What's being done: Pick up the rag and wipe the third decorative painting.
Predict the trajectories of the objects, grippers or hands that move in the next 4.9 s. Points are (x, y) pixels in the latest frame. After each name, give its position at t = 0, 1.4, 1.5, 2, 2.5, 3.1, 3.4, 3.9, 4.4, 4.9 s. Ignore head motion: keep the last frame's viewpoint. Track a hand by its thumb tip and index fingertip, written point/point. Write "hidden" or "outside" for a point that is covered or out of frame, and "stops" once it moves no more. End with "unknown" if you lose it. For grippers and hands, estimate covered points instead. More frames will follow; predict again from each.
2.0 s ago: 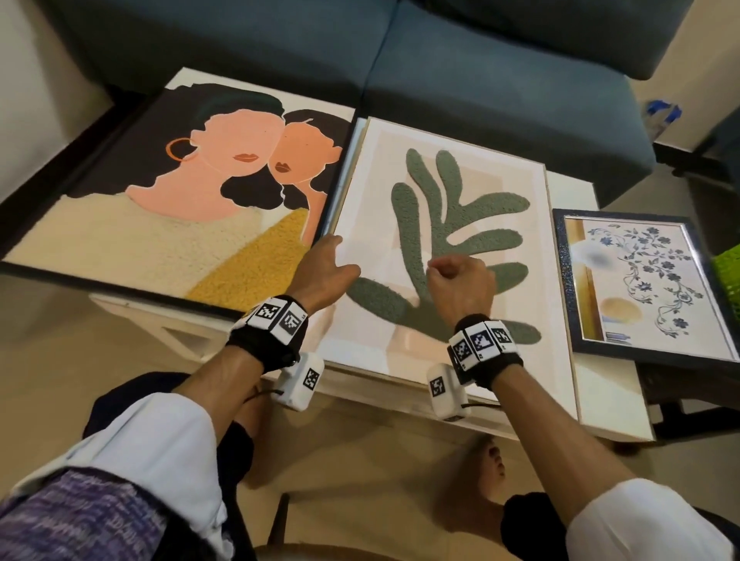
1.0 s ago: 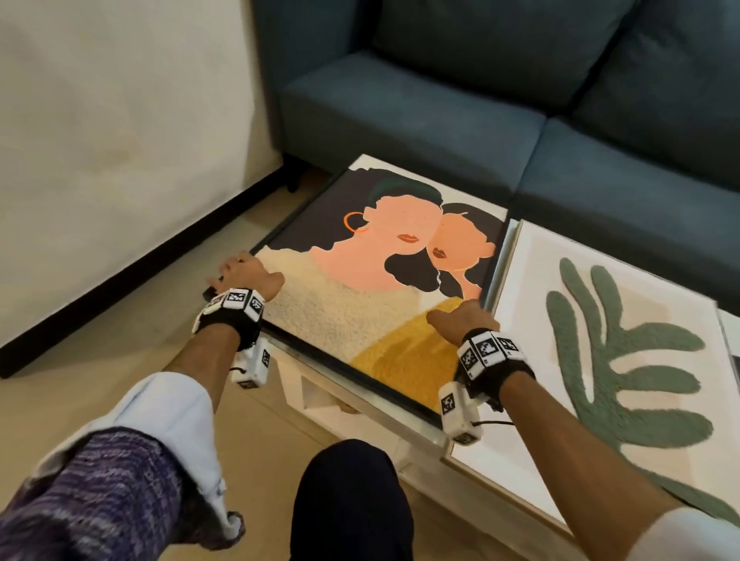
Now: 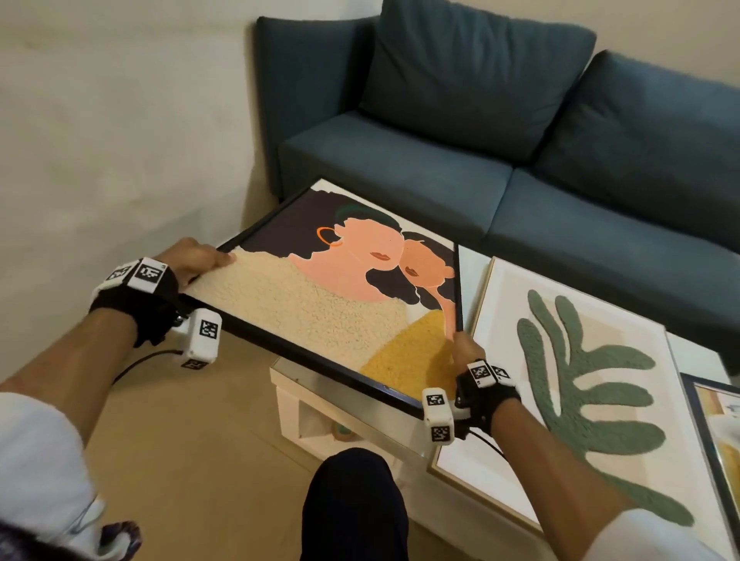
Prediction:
black-framed painting of two women: (347, 275) (627, 400) (613, 414) (486, 395) (413, 372) (449, 385) (517, 400) (479, 387) (441, 379) (447, 384)
left hand: (233, 257)/(217, 267) (524, 418)/(550, 415) (520, 445)/(550, 443) (458, 487)/(473, 465) (406, 450)/(409, 422) (439, 448)/(454, 430) (556, 486)/(556, 471) (509, 491)/(472, 421) (472, 461)/(484, 446) (636, 540)/(679, 548)
right hand: (454, 340)/(452, 346) outside outside (663, 424)/(663, 399) (512, 460)/(497, 427) outside/(611, 523) outside/(693, 558) outside/(671, 531) (637, 524)/(626, 498) (630, 526)/(611, 493)

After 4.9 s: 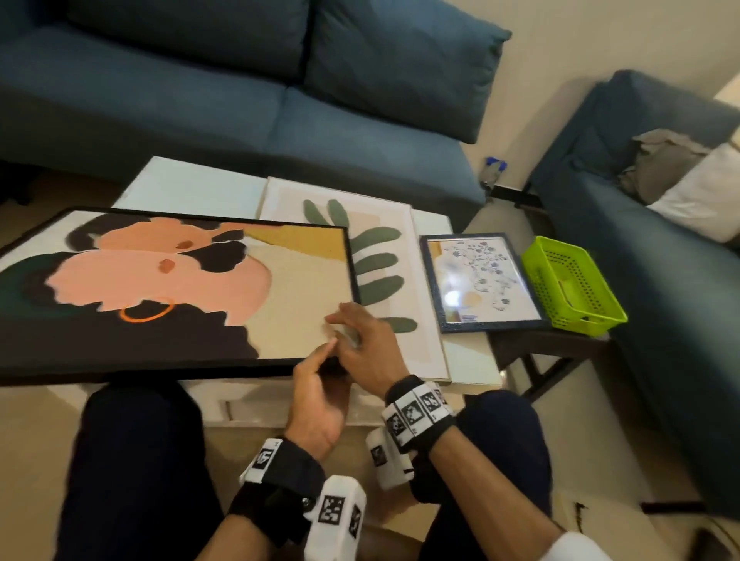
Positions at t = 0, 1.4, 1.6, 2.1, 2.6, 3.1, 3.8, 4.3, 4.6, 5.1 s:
black-framed painting of two women: (176, 289) (243, 275) (265, 273) (280, 271) (276, 270) (229, 274) (161, 283) (156, 281) (165, 285) (168, 287)
purple checkered rag: hidden hidden (565, 287) (564, 289) (573, 285) (475, 242) (326, 311) (324, 316) (335, 317) (330, 288)
left hand: (337, 343)/(350, 333) (368, 333)/(348, 328) (369, 331)/(351, 326) (370, 330)/(356, 324) (369, 330)/(356, 323) (358, 331)/(352, 327) (324, 335)/(331, 323) (311, 336)/(319, 331) (222, 336)/(232, 330) (223, 343)/(230, 329)
right hand: (337, 336)/(328, 322) (574, 293)/(576, 302) (560, 284)/(572, 303) (558, 286)/(575, 302) (574, 280)/(580, 300) (488, 246)/(486, 232) (332, 307)/(335, 304) (335, 319)/(332, 309) (349, 320)/(345, 312) (343, 282)/(326, 274)

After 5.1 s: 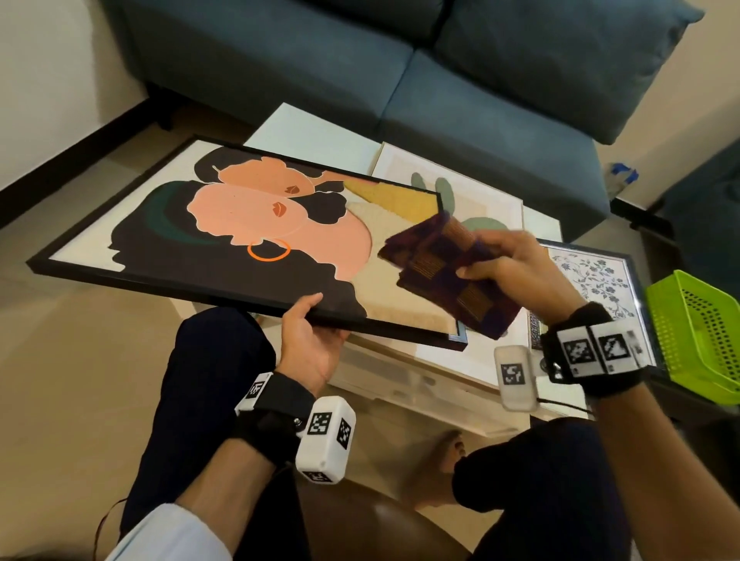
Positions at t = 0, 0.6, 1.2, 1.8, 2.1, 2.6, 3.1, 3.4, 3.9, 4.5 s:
black-framed painting of two women: (287, 231) (283, 226) (288, 229) (307, 229) (309, 235) (297, 229) (284, 225) (277, 224) (271, 220) (278, 217)
purple checkered rag: (449, 273) (358, 309) (396, 297) (431, 273) (418, 284) (358, 281) (351, 282) (331, 285) (302, 288) (322, 274)
left hand: (324, 298)/(330, 287) (310, 280)/(329, 277) (312, 285)/(343, 288) (225, 267)/(239, 264) (233, 276)/(248, 273) (229, 273)/(244, 270) (221, 277)/(239, 266) (230, 283)/(236, 269) (226, 271)/(246, 263) (223, 263)/(244, 251)
right hand: (465, 270)/(449, 257) (365, 292)/(354, 263) (358, 330)/(361, 287) (407, 311)/(396, 275) (408, 300)/(388, 284) (341, 319)/(335, 277) (352, 295)/(342, 282) (332, 301)/(321, 282) (278, 319)/(278, 273) (293, 301)/(299, 267)

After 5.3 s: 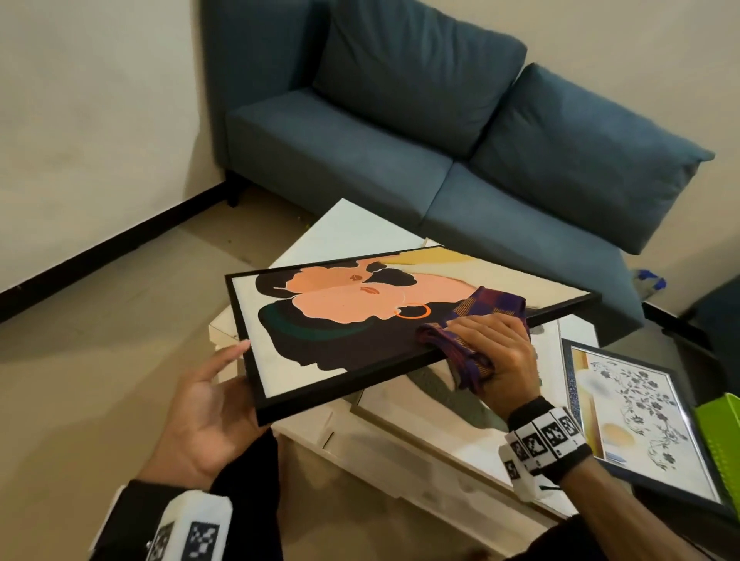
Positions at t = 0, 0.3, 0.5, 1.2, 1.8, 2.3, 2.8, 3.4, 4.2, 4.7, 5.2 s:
black-framed painting of two women: (393, 297) (400, 288) (395, 293) (394, 314) (409, 306) (372, 291) (334, 290) (336, 300) stops
purple checkered rag: (474, 326) (490, 299) (491, 298) (434, 418) (491, 404) (493, 379) (461, 375) (447, 402) (404, 399) (470, 404) (453, 394)
left hand: (249, 342)/(285, 346) (313, 364)/(318, 349) (343, 381)/(342, 365) (373, 409)/(384, 406) (337, 353)/(354, 351) (347, 360)/(345, 351) (333, 375)/(332, 364) (325, 390)/(332, 368) (340, 392)/(345, 369) (334, 397)/(329, 378) (342, 395)/(338, 369)
right hand: (445, 351)/(451, 326) (466, 321)/(469, 302) (470, 318)/(470, 301) (425, 493)/(397, 420) (469, 442)/(461, 413) (488, 414)/(476, 379) (463, 417)/(442, 377) (425, 431)/(411, 393) (387, 431)/(378, 394) (451, 423)/(449, 396) (443, 412)/(433, 388)

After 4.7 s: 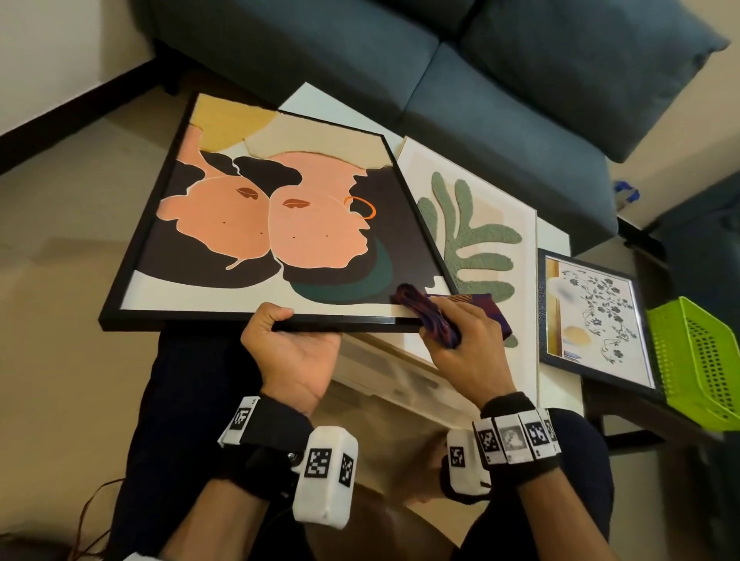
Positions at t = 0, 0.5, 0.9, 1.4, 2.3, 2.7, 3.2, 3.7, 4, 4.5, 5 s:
purple checkered rag: (445, 312) (428, 303) (426, 302) (430, 289) (390, 289) (413, 276) (410, 261) (404, 276) (393, 271) (406, 248) (397, 242)
left hand: (298, 309)/(292, 289) (307, 307)/(302, 279) (308, 306)/(302, 279) (308, 306)/(304, 284) (310, 310)/(315, 278) (311, 311)/(305, 280) (310, 311)/(303, 285) (304, 314)/(301, 289) (304, 316)/(302, 288) (307, 315)/(307, 289) (304, 318)/(306, 299)
right hand: (425, 331)/(424, 305) (417, 321)/(408, 297) (415, 315)/(410, 302) (418, 306)/(415, 290) (390, 310)/(384, 276) (405, 292)/(405, 264) (421, 273)/(406, 249) (416, 287)/(395, 262) (406, 282)/(386, 255) (422, 260)/(403, 243) (417, 256)/(391, 230)

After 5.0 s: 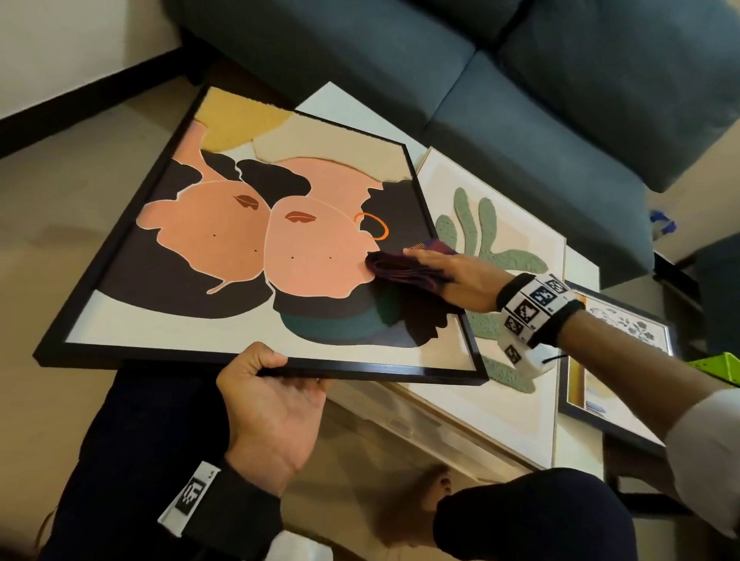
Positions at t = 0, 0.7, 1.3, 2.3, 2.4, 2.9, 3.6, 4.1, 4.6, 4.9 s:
purple checkered rag: (409, 266) (413, 261) (411, 247) (389, 242) (394, 232) (391, 238) (391, 213) (391, 206) (392, 208) (387, 200)
right hand: (431, 284)/(404, 252) (437, 278)/(407, 248) (433, 267)/(404, 238) (410, 260)/(382, 237) (412, 247)/(393, 226) (406, 249)/(390, 235) (405, 225)/(395, 216) (405, 218)/(396, 210) (407, 220)/(406, 215) (403, 212)/(401, 206)

